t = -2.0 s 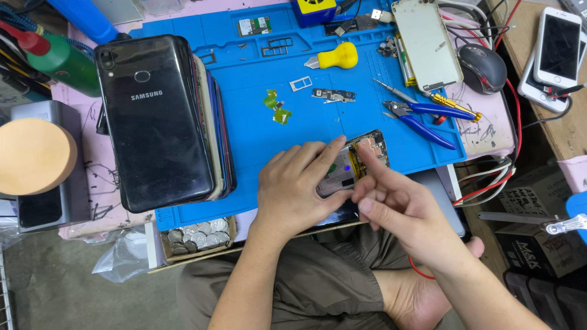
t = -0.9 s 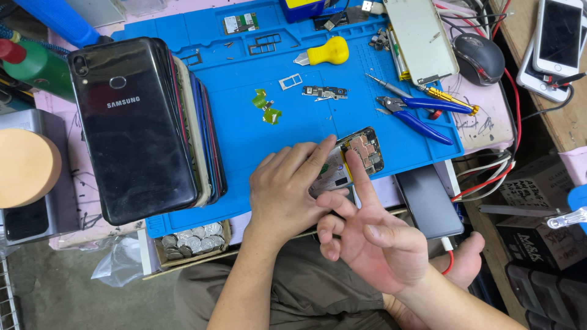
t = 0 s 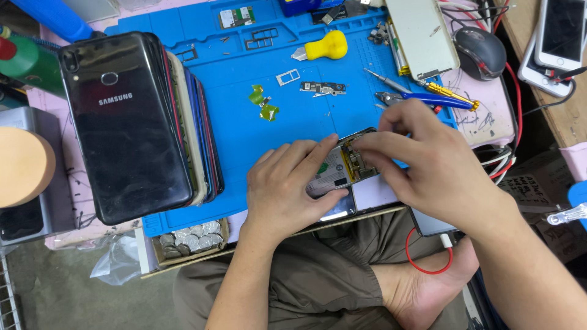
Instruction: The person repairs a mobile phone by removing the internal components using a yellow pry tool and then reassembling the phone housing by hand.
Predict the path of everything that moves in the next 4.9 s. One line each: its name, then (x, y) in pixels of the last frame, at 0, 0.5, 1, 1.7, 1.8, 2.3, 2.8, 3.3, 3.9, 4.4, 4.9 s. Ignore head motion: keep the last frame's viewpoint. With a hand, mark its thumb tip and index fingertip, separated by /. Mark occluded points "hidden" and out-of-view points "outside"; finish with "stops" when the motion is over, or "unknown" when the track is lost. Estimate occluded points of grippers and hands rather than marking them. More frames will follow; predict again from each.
phone motherboard with copper shielding: (361, 158) (361, 158) (361, 158) (361, 158) (361, 158) (361, 158) (361, 158) (361, 158) (358, 147) stops
blue-handled flush cutters: (417, 100) (417, 100) (417, 100) (411, 107) (409, 108) (422, 75) stops
right hand: (374, 162)/(361, 145) (356, 160)/(348, 141) (402, 148)/(400, 124) (418, 136)/(420, 111) (419, 133)/(421, 112) (432, 100)/(439, 90) (395, 114)/(400, 114) (394, 114)/(397, 114) (379, 170)/(369, 154) (384, 167)/(386, 156) (386, 152)/(387, 130)

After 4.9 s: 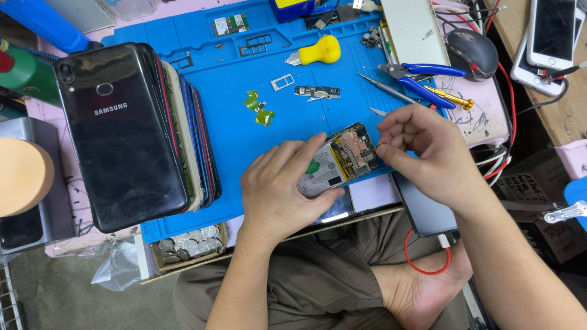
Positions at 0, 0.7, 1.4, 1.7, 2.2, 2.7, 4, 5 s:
opened phone chassis: (333, 162) (333, 162) (330, 157) (329, 154) (330, 153) (329, 151) (330, 155) (333, 160)
phone motherboard with copper shielding: (356, 148) (356, 148) (348, 140) (348, 135) (348, 135) (349, 131) (354, 135) (408, 106)
small metal blade: (378, 112) (376, 111) (382, 119) (375, 170) (365, 165) (367, 161) hidden hidden
left hand: (338, 194)/(323, 137) (340, 193)/(323, 134) (340, 189)/(314, 130) (339, 187)/(310, 128) (341, 187)/(310, 128) (341, 185)/(309, 125) (339, 188)/(311, 127) (343, 193)/(315, 131)
right hand: (382, 153)/(381, 132) (386, 115)/(387, 112) (390, 131)/(390, 116) (383, 178)/(374, 177) (371, 169)/(364, 167) (372, 169)/(369, 158) (370, 158)/(368, 164) (415, 127)/(424, 123)

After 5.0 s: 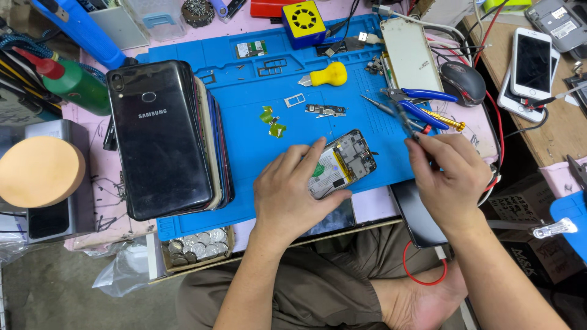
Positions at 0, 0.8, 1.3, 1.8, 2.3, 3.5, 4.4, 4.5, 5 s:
opened phone chassis: (338, 166) (336, 168) (307, 177) (314, 168) (317, 172) (338, 152) (336, 161) stops
phone motherboard with copper shielding: (405, 122) (383, 113) (337, 137) (346, 134) hidden hidden (301, 153) stops
white phone battery with yellow edges: (328, 171) (327, 174) (298, 186) (301, 178) (305, 183) (334, 167) (337, 176) stops
left hand: (346, 196)/(322, 140) (341, 196)/(325, 144) (331, 205)/(294, 163) (335, 196)/(301, 164) (339, 200)/(307, 163) (316, 177)/(302, 141) (327, 180)/(323, 147) stops
right hand: (411, 140)/(418, 136) (394, 128)/(399, 128) (353, 136)/(352, 142) (363, 133)/(360, 129) (351, 126)/(341, 116) (367, 145)/(359, 142) (362, 145)/(351, 138) (362, 145)/(351, 137) (349, 165)/(342, 130)

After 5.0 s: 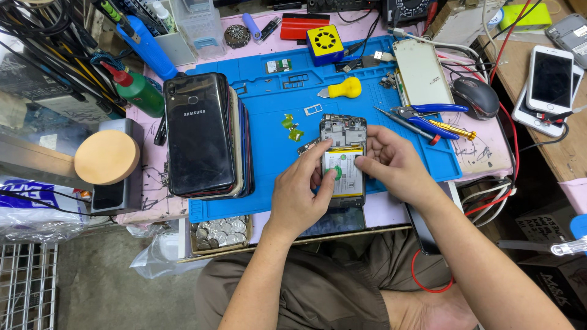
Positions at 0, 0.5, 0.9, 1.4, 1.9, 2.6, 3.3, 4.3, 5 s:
opened phone chassis: (344, 159) (343, 158) (343, 158) (343, 158) (344, 158) (318, 148) (308, 147) stops
white phone battery with yellow edges: (343, 172) (343, 169) (343, 169) (344, 170) (343, 172) (324, 157) (314, 157) stops
yellow pry tool: (343, 89) (343, 89) (343, 89) (343, 89) (343, 89) (343, 89) (344, 87) (373, 164) (351, 189)
left hand: (335, 174)/(331, 141) (334, 180)/(332, 163) (337, 181)/(336, 162) (336, 181)/(332, 175) (335, 179)/(321, 153) (315, 158)/(290, 126) (304, 162)/(275, 127) (303, 157)/(287, 136) (303, 157)/(274, 125)
right hand: (355, 163)/(351, 132) (363, 155)/(355, 130) (365, 155)/(358, 129) (364, 156)/(357, 130) (366, 156)/(358, 136) (409, 132)/(406, 120) (360, 92)/(365, 73) (375, 176)/(385, 161) (365, 203)/(360, 188)

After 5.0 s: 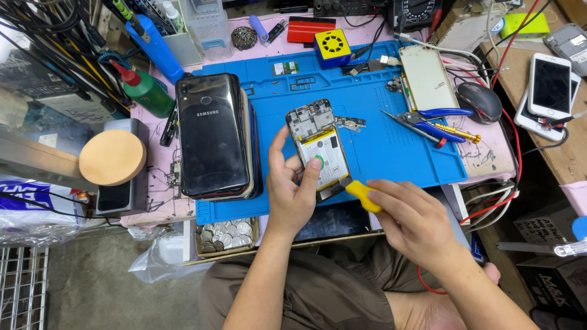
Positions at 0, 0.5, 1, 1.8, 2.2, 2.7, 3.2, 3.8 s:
opened phone chassis: (318, 149) (317, 149) (317, 158) (319, 154) (317, 157) (316, 160) (305, 171) (317, 175)
white phone battery with yellow edges: (324, 159) (323, 158) (322, 165) (325, 160) (323, 163) (326, 164) (317, 178) (325, 177)
yellow pry tool: (361, 192) (353, 199) (356, 201) (355, 201) (354, 198) (368, 192) (358, 207) hidden
left hand: (317, 160)/(287, 127) (318, 160)/(270, 122) (310, 163)/(275, 120) (304, 157)/(275, 123) (301, 157)/(274, 124) (307, 164)/(274, 129) (301, 181)/(270, 129) (326, 183)/(292, 121)
right hand: (378, 206)/(375, 191) (366, 215)/(357, 201) (378, 208)/(370, 199) (375, 216)/(369, 205) (371, 208)/(370, 195) (374, 203)/(380, 187) (372, 210)/(370, 196) (360, 222)/(348, 188)

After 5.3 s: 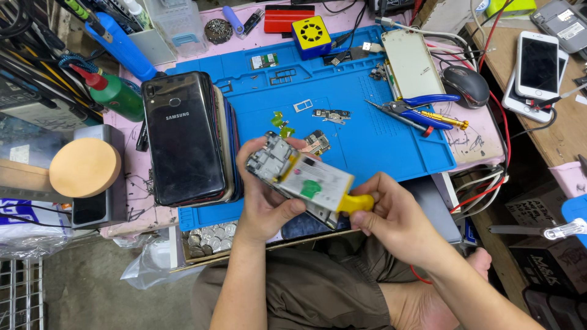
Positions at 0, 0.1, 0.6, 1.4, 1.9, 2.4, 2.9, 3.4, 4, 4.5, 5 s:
opened phone chassis: (290, 179) (289, 180) (291, 186) (284, 163) (284, 167) (283, 166) (292, 168) (293, 168) (297, 165) (333, 135) (335, 139)
white phone battery with yellow edges: (315, 182) (317, 189) (330, 180) (388, 137) (354, 80) (346, 84) stops
yellow pry tool: (355, 204) (358, 202) (375, 178) (403, 140) (382, 76) (403, 38) (403, 138) (483, 135) (469, 141) stops
left hand: (303, 207)/(262, 138) (302, 210)/(264, 142) (306, 213)/(270, 146) (271, 162)/(264, 117) (284, 173)/(261, 119) (283, 178)/(263, 119) (291, 178)/(270, 122) (294, 174)/(268, 117) (296, 172)/(265, 117) (318, 162)/(315, 133) (322, 163)/(320, 134)
right hand: (353, 213)/(355, 196) (352, 212)/(355, 196) (367, 181)/(342, 178) (401, 153)/(412, 148) (369, 79)/(373, 75) (387, 43)/(395, 40) (396, 139)/(400, 130) (491, 134)/(496, 139) (384, 176)/(382, 161) (353, 153)/(349, 146) (361, 151)/(350, 149)

